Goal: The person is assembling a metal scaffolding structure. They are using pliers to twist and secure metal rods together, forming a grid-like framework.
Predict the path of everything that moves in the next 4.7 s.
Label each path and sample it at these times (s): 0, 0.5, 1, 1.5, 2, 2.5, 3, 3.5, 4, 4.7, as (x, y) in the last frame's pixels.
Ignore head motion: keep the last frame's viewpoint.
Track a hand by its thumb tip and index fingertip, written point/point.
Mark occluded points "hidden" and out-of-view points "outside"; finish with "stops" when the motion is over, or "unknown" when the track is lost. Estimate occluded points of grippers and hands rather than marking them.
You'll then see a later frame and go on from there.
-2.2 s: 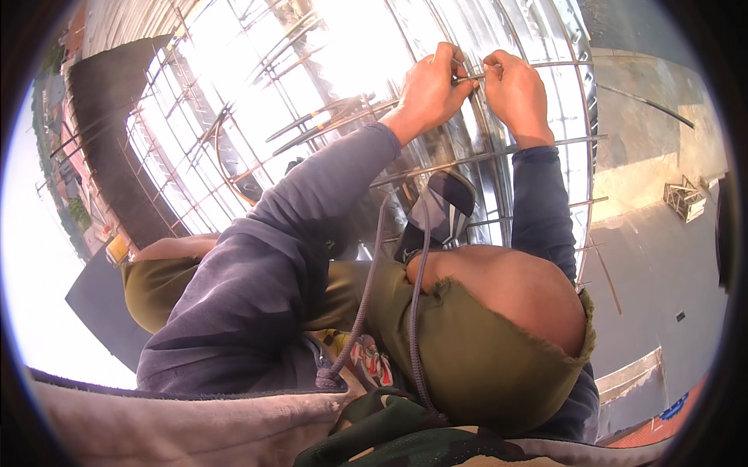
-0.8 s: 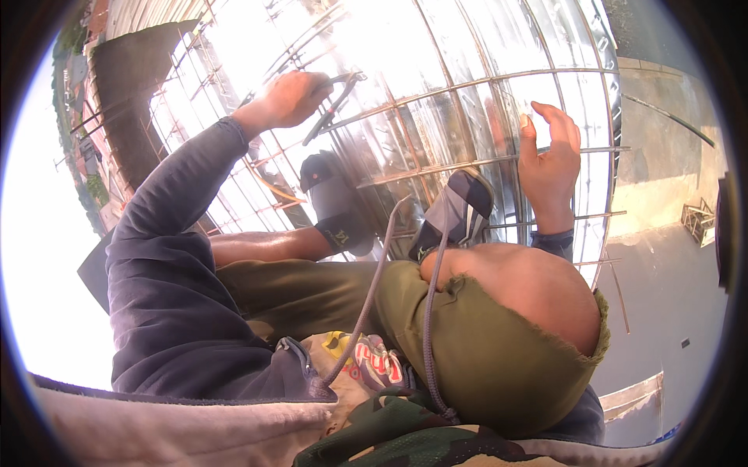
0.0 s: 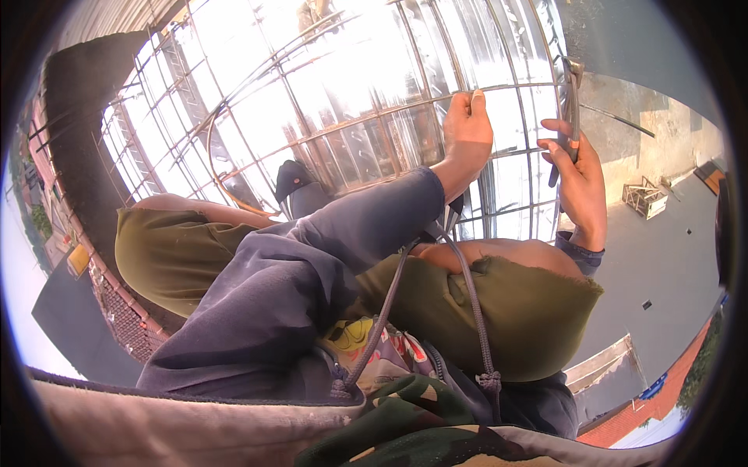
pliers with black and orange handles: (569, 123) (526, 102) (521, 105) (516, 139) (527, 130) (529, 142) (523, 138) (527, 134) (556, 149) (529, 159)
left hand: (478, 93)/(485, 108) (503, 113)/(513, 119) (513, 122)/(522, 124) (516, 108)/(526, 130) (533, 128)/(518, 145) (538, 163)/(544, 154) (532, 157)/(542, 150) (543, 150)/(543, 146) (548, 154)/(542, 114) (488, 103)/(488, 111)
right hand: (554, 145)/(545, 126) (543, 118)/(547, 104) (540, 125)/(544, 114) (511, 148)/(521, 156) (563, 162)/(565, 146) (535, 187)/(549, 184) (534, 180)/(550, 173) (551, 158)/(560, 162) (537, 183)/(539, 192) (511, 184)/(518, 190)

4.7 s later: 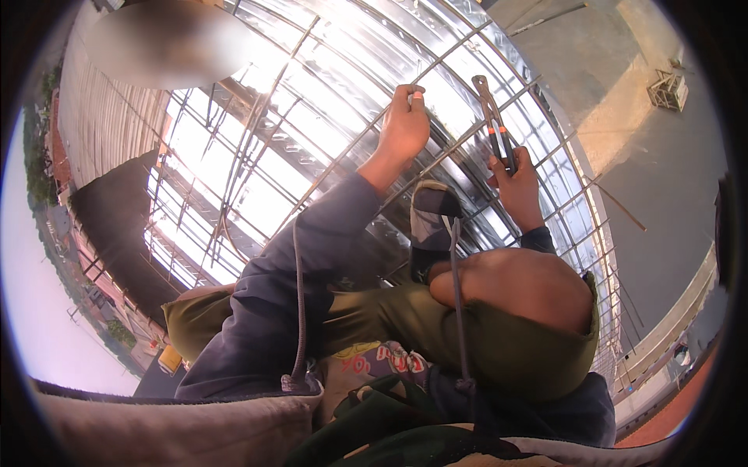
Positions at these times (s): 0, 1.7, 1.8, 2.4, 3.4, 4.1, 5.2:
pliers with black and orange handles: (496, 123) (471, 181) (471, 181) (471, 181) (471, 181) (477, 179) (492, 55)
thin tie wire: (418, 77) (435, 63) (435, 63) (441, 62) (415, 42) (482, 101) (470, 66)
left hand: (417, 97)/(426, 103) (425, 61)/(415, 58) (426, 60)/(415, 58) (443, 75)/(433, 62) (425, 11)/outside (470, 87)/(475, 85) (474, 69)/(479, 64)
right hand: (491, 158)/(503, 159) (446, 62)/(451, 66) (445, 62)/(451, 65) (454, 54)/(448, 62) (427, 49)/(425, 43) (481, 163)/(493, 150) (533, 63)/(538, 54)

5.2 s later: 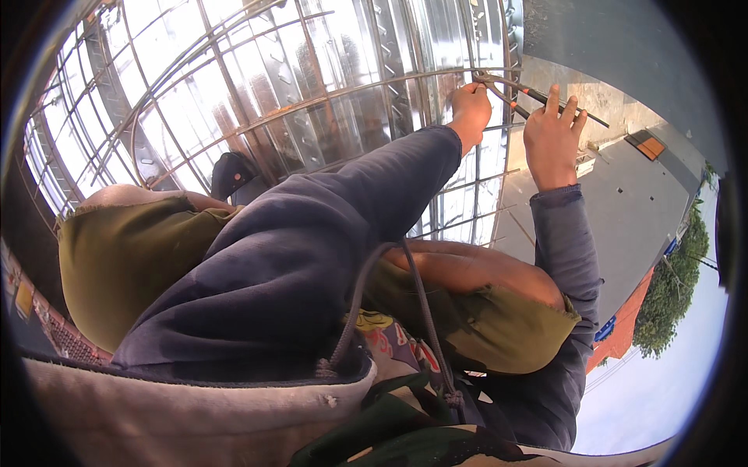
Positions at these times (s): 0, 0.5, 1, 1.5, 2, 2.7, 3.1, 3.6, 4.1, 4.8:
pliers with black and orange handles: (520, 97) (515, 103) (507, 121) (512, 102) (512, 123) (518, 122) (511, 111) (517, 103) (518, 101) (516, 110)
thin tie wire: (477, 82) hidden hidden hidden hidden (560, 201) hidden hidden hidden hidden
left hand: (481, 87)/(484, 85) (489, 95)/(498, 97) (508, 91)/(500, 95) (517, 118)/(505, 112) (511, 127)/(517, 127) (507, 124)/(513, 120) (518, 127)/(522, 122) (526, 121)/(534, 112) (526, 114)/(521, 115) (522, 126)/(532, 124)
right hand: (545, 123)/(550, 119) (530, 119)/(542, 129) (507, 165)/(528, 127) (535, 118)/(541, 119) (518, 146)/(515, 146) (582, 174)/(592, 166) (528, 135)/(540, 136) (551, 120)/(555, 121) (542, 122)/(544, 124) (532, 130)/(545, 130)

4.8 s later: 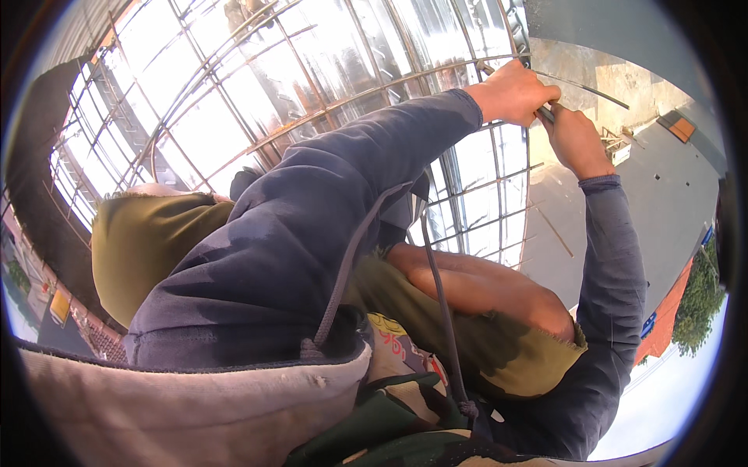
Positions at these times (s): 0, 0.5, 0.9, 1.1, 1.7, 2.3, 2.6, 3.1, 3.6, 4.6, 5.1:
pliers with black and orange handles: (522, 96) (529, 115) (408, 49) (276, 15) (63, 249) (101, 151) (120, 183) (146, 146) (156, 153) (203, 133) (216, 116)
thin tie wire: hidden hidden hidden hidden hidden hidden hidden hidden (122, 111) (143, 78) (169, 76)
left hand: (532, 112)/(543, 108) (522, 122)/(550, 109) outside/(421, 14) outside unknown
right hand: (543, 115)/(557, 113) (526, 164)/(534, 147) (445, 141)/(432, 116) (467, 104)/(447, 115) (352, 20)/(354, 16) (122, 107)/(120, 88) (109, 85)/(115, 92) (143, 50)/(147, 59) (115, 103)/(129, 108) (141, 59)/(146, 68) (157, 68)/(161, 73)

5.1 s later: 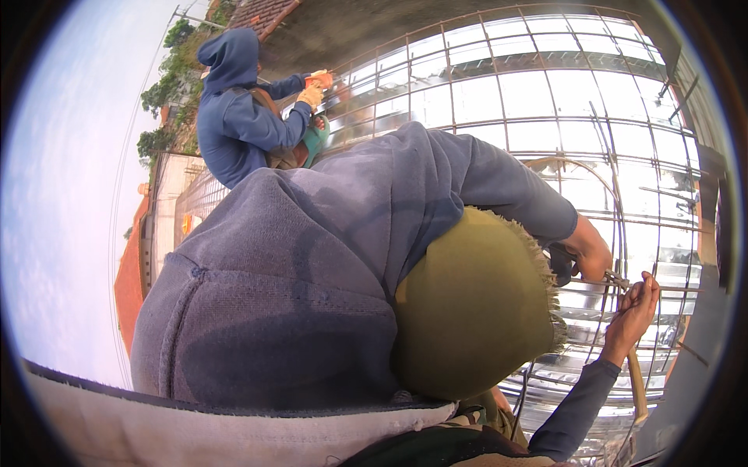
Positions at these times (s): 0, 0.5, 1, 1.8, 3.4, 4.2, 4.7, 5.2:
pliers with black and orange handles: (594, 270) (582, 276) (566, 277) (570, 280) (593, 296) (588, 308) stops
thin tie wire: (640, 278) (636, 284) (631, 284) (623, 287) hidden (489, 427) (495, 415) (485, 429)
left hand: (588, 279)/(582, 279) (576, 286)/(563, 283) (550, 286)/(549, 276) (556, 286)/(550, 273) (582, 284)/(604, 293) (549, 398)/(557, 397) (543, 383)/(550, 377) (528, 402)/(535, 403)
right hand: (651, 279)/(646, 274) (648, 284)/(643, 278) (641, 285)/(636, 280) (637, 289)/(629, 284) unknown

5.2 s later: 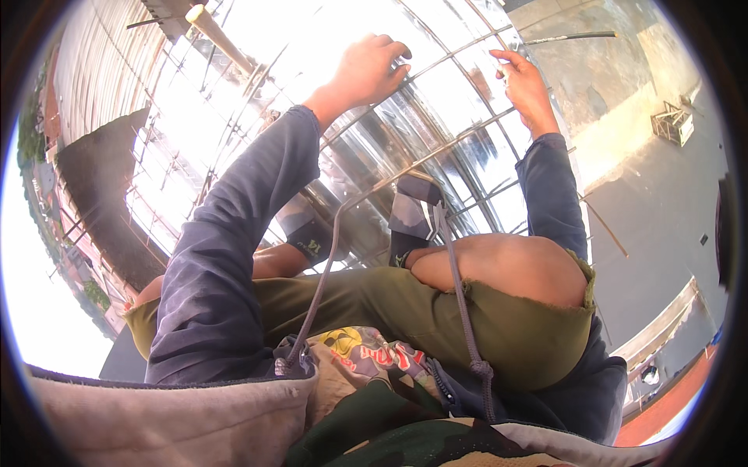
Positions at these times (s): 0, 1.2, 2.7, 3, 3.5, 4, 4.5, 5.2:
pliers with black and orange handles: (260, 146) (260, 146) (251, 185) hidden hidden hidden hidden hidden
long steel rebar rod: hidden hidden (333, 45) (318, 57) (322, 54) (321, 52) (322, 47) (307, 53)
left hand: (404, 66)/(402, 53) (254, 116)/(244, 108) (233, 201)/(236, 185) (250, 135)/(240, 131) (253, 131)/(248, 124) (250, 132)/(250, 125) (252, 129)/(252, 124) (241, 131)/(239, 126)
right hand: (502, 65)/(490, 55) (332, 24)/(329, 12) outside outside outside outside outside (400, 8)/outside

